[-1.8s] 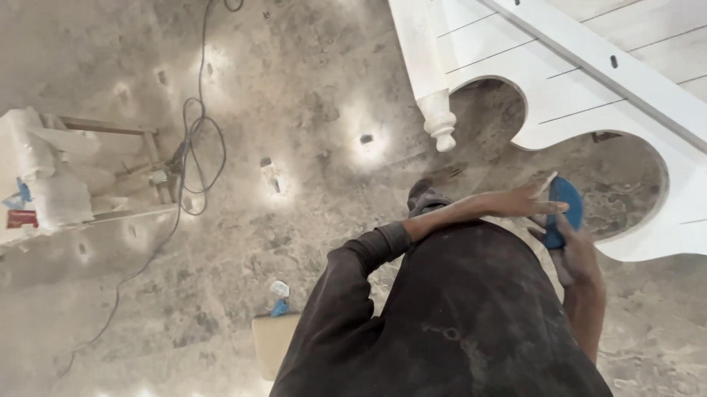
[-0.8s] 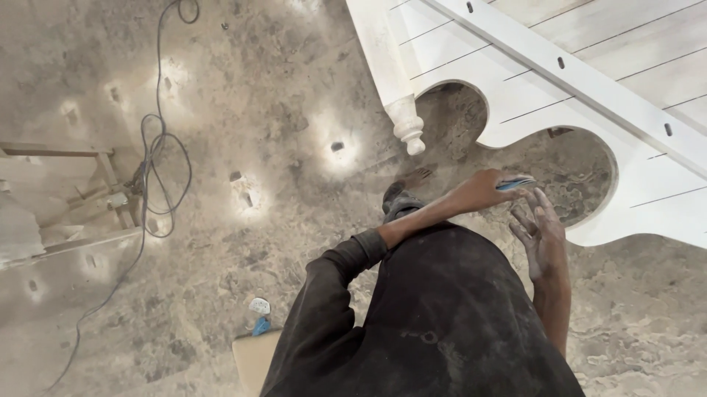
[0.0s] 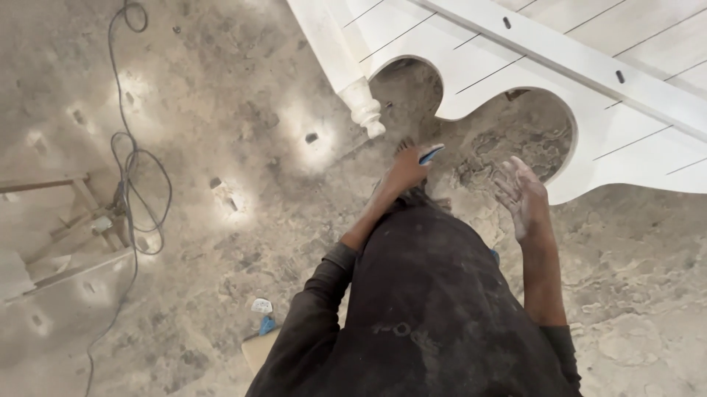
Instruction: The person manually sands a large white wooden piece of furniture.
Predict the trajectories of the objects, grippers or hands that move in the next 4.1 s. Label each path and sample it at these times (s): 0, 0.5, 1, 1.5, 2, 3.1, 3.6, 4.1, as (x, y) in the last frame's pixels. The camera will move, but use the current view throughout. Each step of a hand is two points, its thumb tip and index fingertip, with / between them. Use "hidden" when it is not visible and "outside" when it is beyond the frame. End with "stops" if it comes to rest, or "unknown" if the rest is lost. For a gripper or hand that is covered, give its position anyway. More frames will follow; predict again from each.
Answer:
folded blue sandpaper: (431, 154) (428, 94) (411, 96) (434, 122) (441, 112) (335, 93) (346, 89) (360, 65)
left hand: (430, 164)/(430, 152) (430, 100)/(433, 85) (417, 100)/(409, 87) (439, 128)/(426, 113) (446, 115)/(439, 93) (340, 91)/(324, 81) (364, 97)/(338, 82) (358, 80)/(347, 65)
right hand: (521, 173)/(511, 159) (536, 132)/(525, 125) (532, 48)/(521, 49) (517, 16)/outside (526, 0)/outside (532, 10)/outside (529, 11)/(547, 2) unknown

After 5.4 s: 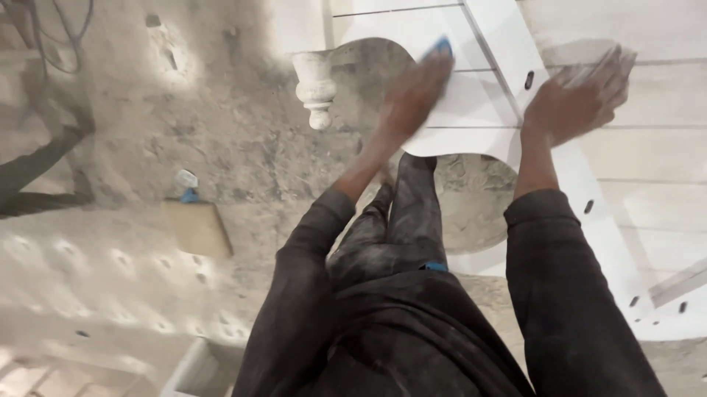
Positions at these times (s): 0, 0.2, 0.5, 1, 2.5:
folded blue sandpaper: (437, 55) (413, 135) (465, 95) (415, 144) (478, 119)
left hand: (425, 83)/(444, 57) (424, 156)/(439, 136) (458, 119)/(484, 107) (422, 162)/(443, 146) (476, 145)/(508, 133)
right hand: (576, 70)/(618, 49) (573, 70)/(615, 50) (567, 75)/(609, 67) (580, 74)/(583, 81) (598, 62)/(602, 73)

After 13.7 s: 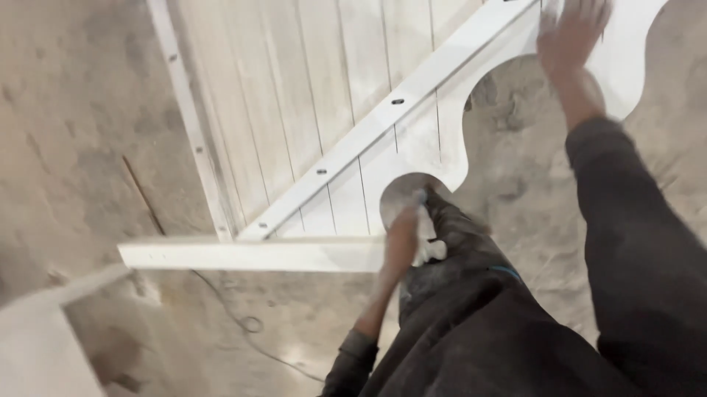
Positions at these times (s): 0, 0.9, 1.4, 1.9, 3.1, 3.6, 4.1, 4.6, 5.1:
folded blue sandpaper: (419, 203) (434, 168) (374, 164) (402, 163) (378, 165) (403, 158) (402, 147) (393, 142) (388, 140)
left hand: (406, 220)/(411, 197) (349, 225)/(327, 235) (330, 232)/(303, 245) (329, 234)/(306, 246) (336, 232)/(326, 242) (333, 234)/(325, 244) (330, 234)/(315, 246) stops

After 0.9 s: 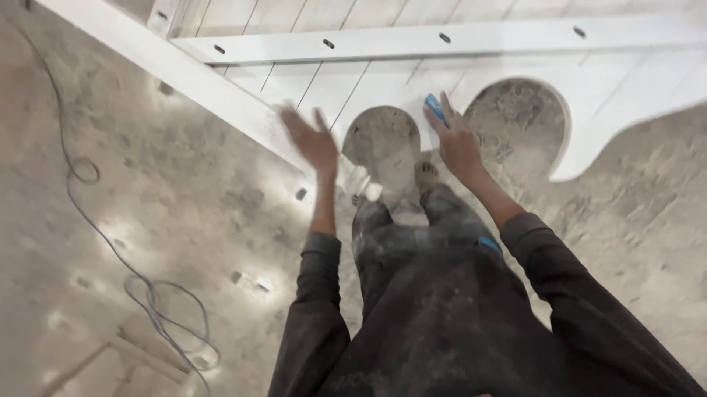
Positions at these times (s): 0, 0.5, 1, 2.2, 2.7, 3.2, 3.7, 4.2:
folded blue sandpaper: (436, 109) (383, 73) (403, 93) (382, 79) (409, 89) (414, 78) (412, 68) (410, 62)
left hand: (320, 110)/(290, 104) (294, 103)/(261, 91) (292, 104)/(262, 96) (297, 110)/(279, 112) (293, 110)/(277, 113) (291, 107)/(267, 107) stops
right hand: (445, 133)/(429, 106) (398, 96)/(381, 73) (414, 114)/(400, 92) (389, 99)/(380, 76) (415, 105)/(403, 80) (408, 89)/(397, 68) (409, 83)/(390, 70) (408, 80)/(390, 67)

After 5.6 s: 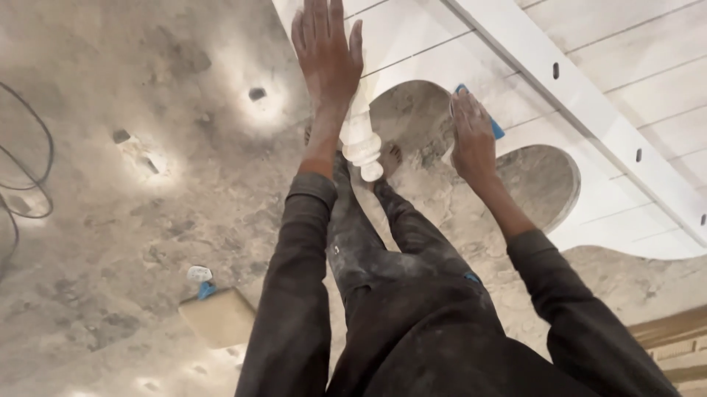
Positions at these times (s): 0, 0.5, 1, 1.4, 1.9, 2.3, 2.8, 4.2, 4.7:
folded blue sandpaper: (478, 112) (478, 121) (467, 94) (456, 70) (477, 86) (483, 115) (453, 65) (492, 96) (513, 89)
left hand: (358, 20)/outside (351, 18)/(325, 3) unknown
right hand: (461, 121)/(456, 88) (460, 128)/(453, 99) (444, 107)/(431, 76) (436, 92)/(422, 59) (448, 95)/(441, 63) (460, 122)/(450, 93) (432, 79)/(419, 50) (469, 99)/(469, 68) (481, 101)/(478, 71)

